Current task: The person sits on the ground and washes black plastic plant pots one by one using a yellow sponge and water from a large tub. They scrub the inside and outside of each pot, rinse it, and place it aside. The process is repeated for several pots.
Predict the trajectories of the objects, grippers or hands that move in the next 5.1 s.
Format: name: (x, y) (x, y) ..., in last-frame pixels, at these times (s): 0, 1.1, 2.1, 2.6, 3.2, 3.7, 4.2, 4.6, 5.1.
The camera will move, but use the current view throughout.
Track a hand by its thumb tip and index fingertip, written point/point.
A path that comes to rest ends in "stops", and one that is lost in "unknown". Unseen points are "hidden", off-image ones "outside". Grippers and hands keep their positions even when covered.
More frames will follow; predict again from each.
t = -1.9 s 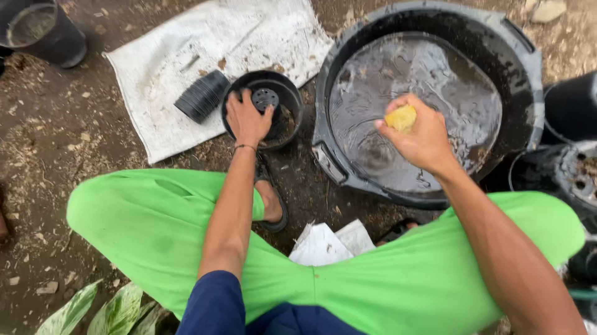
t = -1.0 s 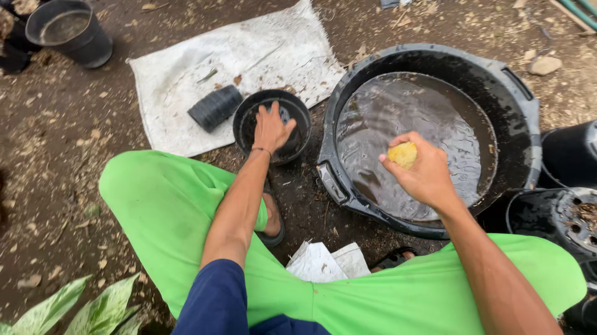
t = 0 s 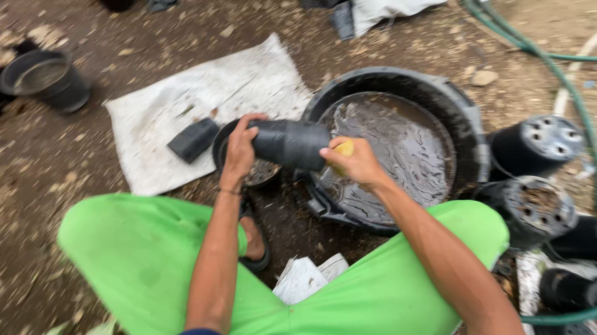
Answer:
yellow sponge: (343, 150) (357, 174) (419, 150) (383, 160) (371, 164) (344, 137) (436, 159) (443, 163) (416, 146)
small black plastic pot: (310, 147) hidden (388, 135) (355, 152) (340, 156) (352, 164) (359, 169) (356, 164) (352, 155)
small black plastic pot: hidden hidden hidden hidden (231, 119) (253, 118) (229, 154) stops
stack of small black pots: (271, 140) (336, 170) (252, 150) (256, 164) stops
left hand: (251, 132)/(262, 122) (332, 192)/(346, 151) (265, 158)/(236, 132) (337, 132)/(337, 127) (193, 112)/(215, 102) (221, 116)/(247, 112) (359, 186)/(345, 153) (342, 193)/(349, 162) (355, 170)/(345, 142)
right hand: (320, 154)/(323, 157) (341, 172)/(346, 179) (406, 139)/(409, 140) (362, 153)/(363, 162) (351, 163)/(357, 162) (322, 137)/(327, 136) (423, 148)/(427, 139) (437, 170)/(449, 146) (410, 149)/(422, 141)

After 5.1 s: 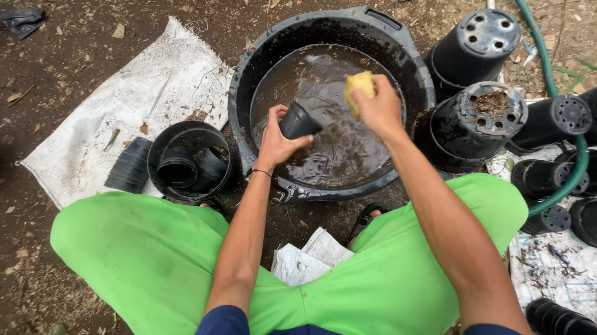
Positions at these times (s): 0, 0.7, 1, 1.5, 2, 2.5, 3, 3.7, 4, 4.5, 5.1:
yellow sponge: (359, 90) (332, 121) (297, 120) (296, 119) (296, 119) (283, 134) (311, 129) (367, 121) (385, 118) (373, 105) (372, 128)
small black plastic pot: (298, 123) (289, 122) (283, 120) (282, 129) (285, 125) (295, 127) (294, 138) (305, 134) (309, 132) (296, 113) (298, 119)
left hand: (308, 137)/(287, 111) (298, 130)/(272, 118) (298, 130)/(275, 117) (260, 128)/(275, 113) (265, 117)/(290, 113) (274, 118)/(295, 117) (273, 119)/(293, 120) (309, 162)/(306, 134) (312, 151)/(304, 116) (291, 116)/(283, 95) (284, 110)/(295, 103)
right hand: (354, 96)/(365, 83) (335, 109)/(331, 111) (294, 124)/(292, 112) (346, 151)/(355, 141) (295, 116)/(296, 106) (287, 137)/(285, 125) (322, 138)/(320, 130) (368, 134)/(366, 111) (382, 128)/(383, 108) (367, 112)/(375, 97) (361, 99)/(354, 103)

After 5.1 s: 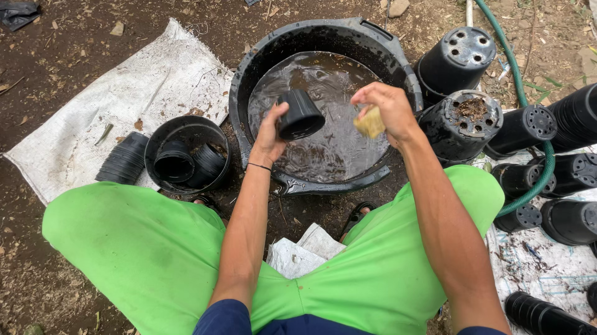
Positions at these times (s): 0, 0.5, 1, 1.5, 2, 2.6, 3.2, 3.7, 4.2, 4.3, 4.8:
yellow sponge: (370, 122) (394, 145) (412, 164) outside hidden hidden hidden hidden hidden (388, 116) (372, 140)
small black plastic pot: (299, 114) (331, 117) (390, 136) outside (580, 317) (567, 321) hidden hidden hidden hidden hidden
small black plastic pot: (173, 163) (173, 163) (173, 163) hidden hidden hidden hidden (184, 148) (214, 130) (250, 124) (335, 117)
left hand: (288, 105)/(297, 100) (336, 148)/(320, 78) (295, 92)/(293, 102) (287, 110)/(290, 107) (298, 126)/(299, 123) (273, 129)/(274, 125) (204, 120)/(203, 116) (187, 154)/(173, 141) (187, 126)/(184, 120) (218, 114)/(216, 105) (293, 114)/(295, 92)
right hand: (361, 95)/(355, 98) (338, 133)/(353, 101) (391, 135)/(416, 122) outside (559, 318)/(593, 320) (533, 310)/(578, 331) unknown

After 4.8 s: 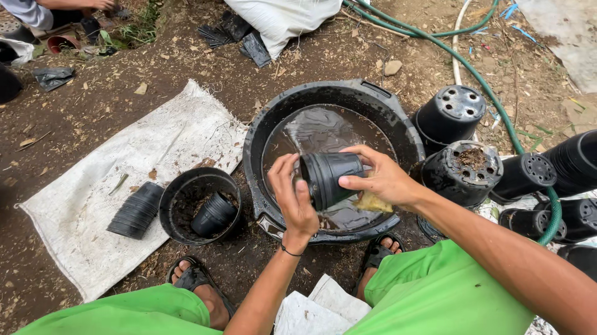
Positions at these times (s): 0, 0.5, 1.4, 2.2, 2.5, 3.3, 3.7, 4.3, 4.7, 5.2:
yellow sponge: (373, 200) (382, 192) (369, 159) hidden hidden hidden hidden hidden (395, 183) (387, 181)
small black plastic pot: (336, 179) (359, 160) (341, 157) (350, 163) (363, 162) (326, 165) (320, 176) (321, 192) (354, 149) (339, 158)
small black plastic pot: (308, 181) (323, 162) (298, 158) (289, 157) (301, 159) (293, 161) (302, 176) (234, 182) (216, 198) (194, 218)
left hand: (297, 180)/(298, 159) (318, 168)/(323, 182) (293, 171)/(298, 192) (281, 171)/(301, 167) (300, 171)/(317, 166) (281, 159)/(302, 157) (288, 168)/(306, 164) (203, 171)/(216, 166) (187, 193)/(172, 194) (316, 170)/(323, 143)
right hand: (342, 181)/(339, 156) (351, 179)/(357, 157) (332, 184)/(346, 136) (331, 196)/(346, 137) (334, 199)/(352, 139) (312, 182)/(337, 143) (326, 191)/(339, 146) (342, 211)/(347, 154) (373, 170)/(379, 123) (355, 152)/(356, 138)

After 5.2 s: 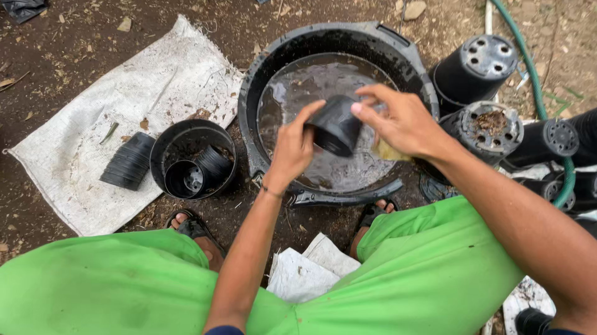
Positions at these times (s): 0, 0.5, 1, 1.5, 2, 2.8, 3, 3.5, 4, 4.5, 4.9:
yellow sponge: (390, 149) (421, 145) (426, 134) (428, 148) (397, 156) (366, 164) (341, 176) (331, 153) (320, 129) (339, 133) (295, 112)
small black plastic pot: (335, 125) (309, 154) (332, 170) (316, 148) (314, 162) (319, 150) (308, 142) (300, 145) (300, 143) (291, 127) (295, 132)
left hand: (311, 131)/(319, 101) (316, 149)/(302, 127) (326, 158)/(321, 152) (312, 161)/(312, 133) (315, 178)/(314, 148) (325, 169)/(311, 134) (321, 144)/(305, 134) (288, 125)/(295, 129) (285, 121)/(293, 124) (269, 120)/(294, 127) (275, 118)/(303, 126)
right hand: (356, 114)/(358, 96) (381, 112)/(389, 80) (391, 107)/(401, 73) (392, 116)/(403, 86) (368, 140)/(381, 110) (342, 143)/(357, 142) (328, 149)/(338, 162) (333, 163)/(340, 162) (318, 139)/(320, 134) (334, 134)/(332, 135) (292, 110)/(291, 100)

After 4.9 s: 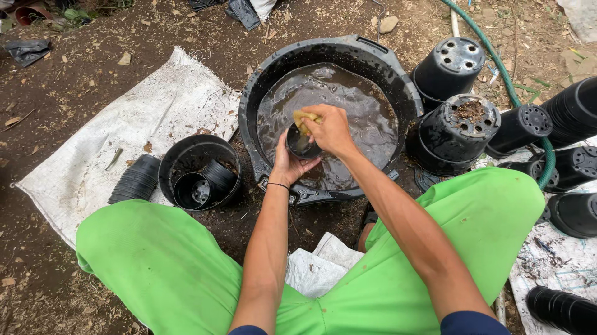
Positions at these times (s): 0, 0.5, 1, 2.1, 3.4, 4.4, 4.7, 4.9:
yellow sponge: (306, 120) (342, 113) (358, 117) (351, 139) (374, 140) outside (571, 311) outside
small black plastic pot: (303, 141) (303, 145) (319, 141) (322, 126) (358, 136) outside (583, 294) hidden
left hand: (285, 129)/(310, 136) (317, 153)/(292, 138) (325, 161)/(312, 130) (334, 145)/(332, 140) (294, 114)/(299, 120) (288, 131)/(289, 119) (278, 127)/(276, 123) (249, 136)/(243, 132)
right hand: (304, 118)/(302, 110) (343, 110)/(349, 108) (353, 112)/(365, 110) (329, 142)/(332, 107) (354, 130)/(369, 112) outside (572, 296)/outside outside

